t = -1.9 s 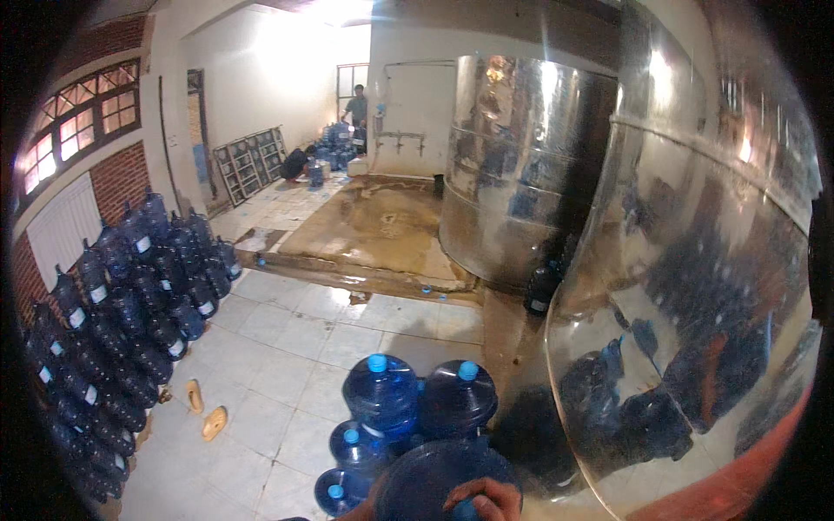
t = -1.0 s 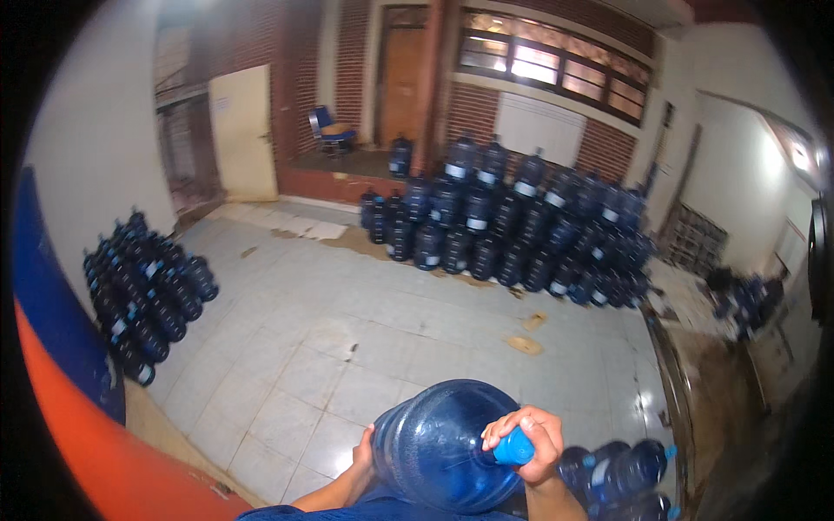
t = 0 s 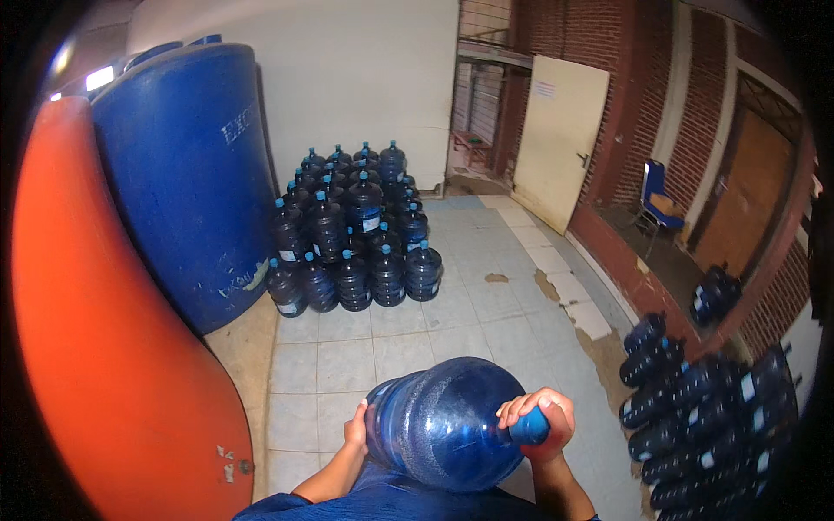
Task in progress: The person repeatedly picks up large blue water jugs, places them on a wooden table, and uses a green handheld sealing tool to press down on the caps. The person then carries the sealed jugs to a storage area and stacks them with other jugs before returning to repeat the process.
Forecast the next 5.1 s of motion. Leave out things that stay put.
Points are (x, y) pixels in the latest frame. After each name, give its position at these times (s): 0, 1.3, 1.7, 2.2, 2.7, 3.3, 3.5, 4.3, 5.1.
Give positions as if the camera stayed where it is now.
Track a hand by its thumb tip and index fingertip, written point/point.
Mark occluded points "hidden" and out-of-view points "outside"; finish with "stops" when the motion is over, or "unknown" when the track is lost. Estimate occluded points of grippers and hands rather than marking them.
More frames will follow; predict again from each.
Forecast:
large blue water jug with blue cap: (450, 423) (491, 174) (496, 156) (493, 138) (487, 128) (476, 120) (471, 120) (459, 114) (465, 123)
left hand: (363, 401)/(376, 411) (453, 190)/(454, 206) (466, 164)/(464, 178) (466, 150)/(467, 162) (464, 136)/(464, 146) (455, 130)/(456, 138) (451, 129)/(451, 138) (443, 120)/(442, 126) (467, 123)/(465, 126)
right hand: (548, 399)/(526, 414) (517, 141)/(513, 145) (521, 133)/(517, 136) (511, 117)/(508, 120) (503, 113)/(502, 113) (490, 104)/(488, 105) (485, 106)/(482, 106) (472, 104)/(470, 104) (474, 121)/(473, 121)

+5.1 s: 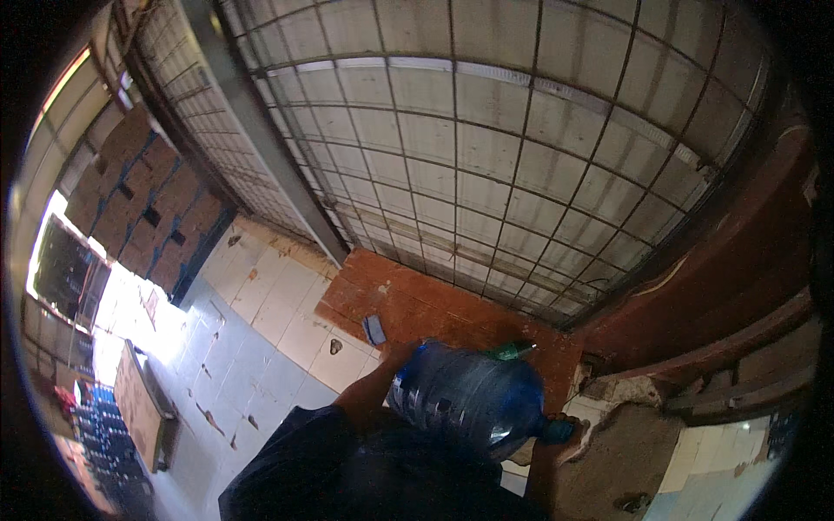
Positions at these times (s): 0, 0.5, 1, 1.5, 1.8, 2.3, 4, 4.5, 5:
large blue water jug with blue cap: (469, 401) (465, 375) (471, 358) (458, 343) (439, 314) stops
clear plastic cap seal sleeve: hidden hidden hidden (369, 301) (360, 274) (328, 270) (425, 303) (428, 301) (436, 306)
left hand: (425, 343)/(411, 344) (440, 325)/(431, 314) (390, 357)/(382, 338) (380, 329)/(373, 311) (355, 279)/(355, 279) (336, 256)/(341, 233) (420, 312)/(417, 293) (430, 290)/(433, 301) (437, 297)/(436, 293)
right hand: (582, 422)/(570, 418) (546, 405)/(540, 399) (533, 406)/(533, 397) (497, 358)/(509, 366) (465, 293)/(472, 303) (377, 268)/(380, 271) (444, 302)/(441, 302) (451, 307)/(448, 308) (456, 311)/(460, 314)

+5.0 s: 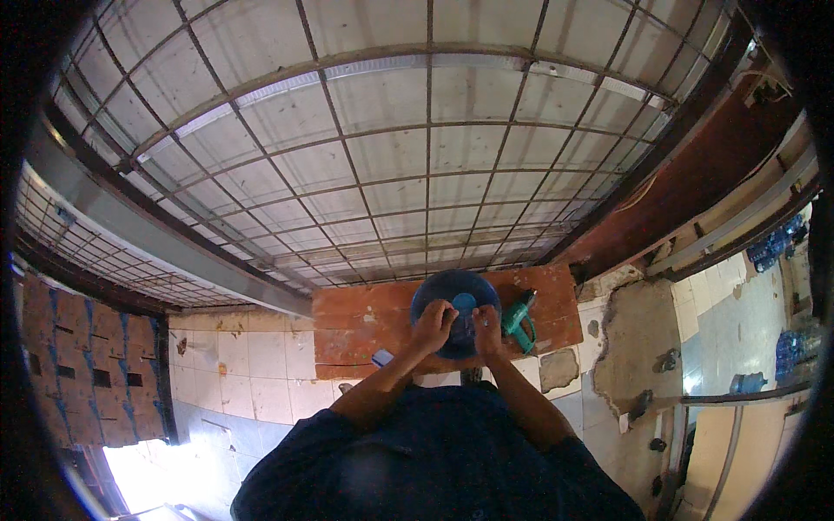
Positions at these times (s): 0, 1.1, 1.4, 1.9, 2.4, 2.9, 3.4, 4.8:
green heat gun: (517, 317) (517, 317) (517, 317) (514, 313) (550, 339) (601, 388) (630, 391) (630, 366)
clear plastic cap seal sleeve: (464, 323) (464, 307) (462, 307) (462, 308) (462, 307) (462, 307) (462, 307) (469, 301)
left hand: (456, 312)/(449, 308) (480, 313)/(456, 293) (478, 311)/(452, 295) (479, 312)/(452, 295) (462, 351)/(439, 332) (561, 393)/(565, 374) (574, 383)/(576, 374) (472, 315)/(466, 283)
right hand: (475, 312)/(477, 311) (536, 345)/(532, 348) (527, 360)/(530, 348) (499, 339)/(506, 322) (538, 353)/(544, 348) (599, 370)/(571, 370) (608, 362)/(576, 364) (603, 372)/(598, 356)

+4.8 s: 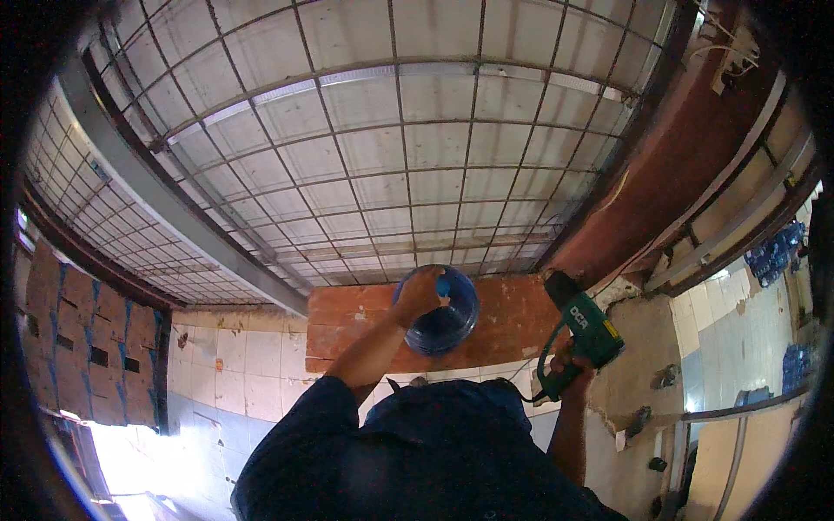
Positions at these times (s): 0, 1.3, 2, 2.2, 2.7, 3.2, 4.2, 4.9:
green heat gun: (585, 326) (524, 277) (506, 331) (497, 344) (433, 361) (362, 340) (353, 250) (449, 205)
left hand: (447, 302)/(442, 272) (389, 304)/(368, 294) (461, 331)/(479, 349) (475, 347)/(477, 351) (446, 365)/(449, 361) (390, 334)/(405, 344) (320, 261)/(359, 266) (388, 276)/(416, 273)
right hand: (576, 357)/(572, 343) (532, 300)/(519, 301) (511, 341)/(493, 345) (488, 365)/(480, 355) (459, 386)/(463, 360) (398, 380)/(414, 351) (368, 260)/(389, 264) (460, 195)/(462, 222)

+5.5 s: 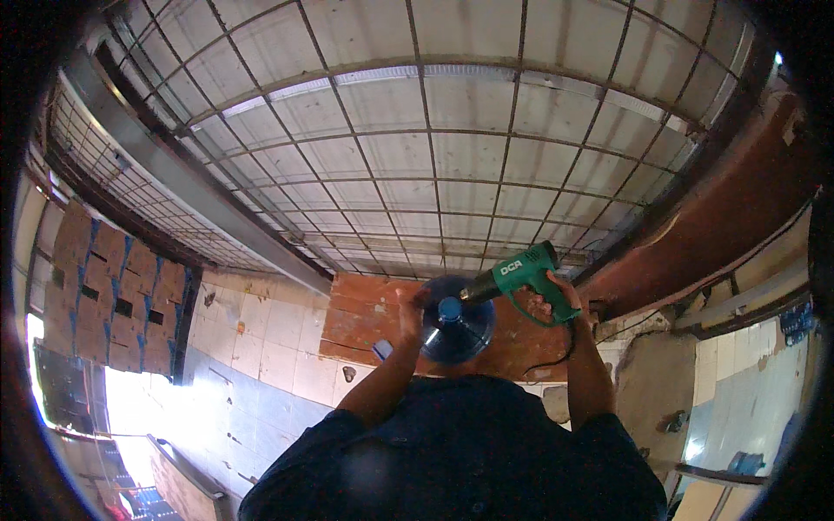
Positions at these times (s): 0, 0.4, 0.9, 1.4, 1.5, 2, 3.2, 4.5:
green heat gun: (520, 272) (543, 317) (516, 364) (442, 381) (440, 378) (424, 375) (399, 355) (466, 232)
left hand: (399, 292)/(427, 290) (406, 291)/(438, 295) (400, 292)/(429, 297) (427, 326)/(435, 334) (426, 349)/(435, 350) (429, 377)/(436, 373) (394, 342)/(404, 349) (406, 283)/(422, 279)
right hand: (551, 270)/(530, 288) (571, 334)/(547, 329) (524, 396)/(507, 380) (442, 417)/(448, 394) (437, 411)/(447, 388) (422, 401)/(433, 378) (388, 389)/(405, 374) (472, 210)/(473, 231)

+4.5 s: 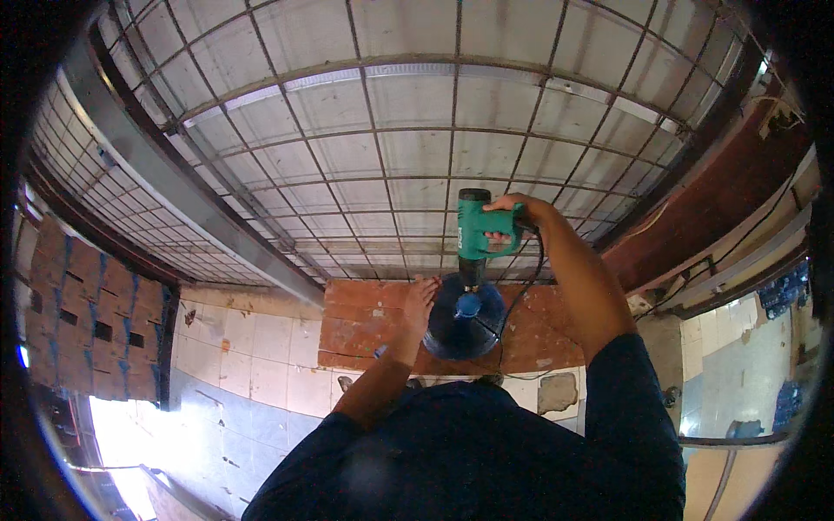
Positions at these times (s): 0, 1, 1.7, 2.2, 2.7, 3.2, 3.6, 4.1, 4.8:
green heat gun: (476, 229) (546, 314) (512, 301) (494, 295) (582, 322) (552, 322) (512, 320) (513, 327) (530, 312)
left hand: (416, 283)/(430, 279) (435, 286)/(450, 287) (374, 286)/(387, 285) (370, 268)/(382, 280) (492, 287)/(481, 269) (451, 272)/(453, 272) (486, 279)/(464, 285) (472, 284)/(460, 297) (424, 278)/(434, 278)
right hand: (481, 207)/(482, 228) (575, 334)/(554, 330) (524, 310)/(517, 321) (518, 311)/(521, 307) (585, 346)/(586, 335) (547, 333)/(549, 325) (509, 339)/(520, 322) (504, 346)/(517, 330) (448, 299)/(454, 293)

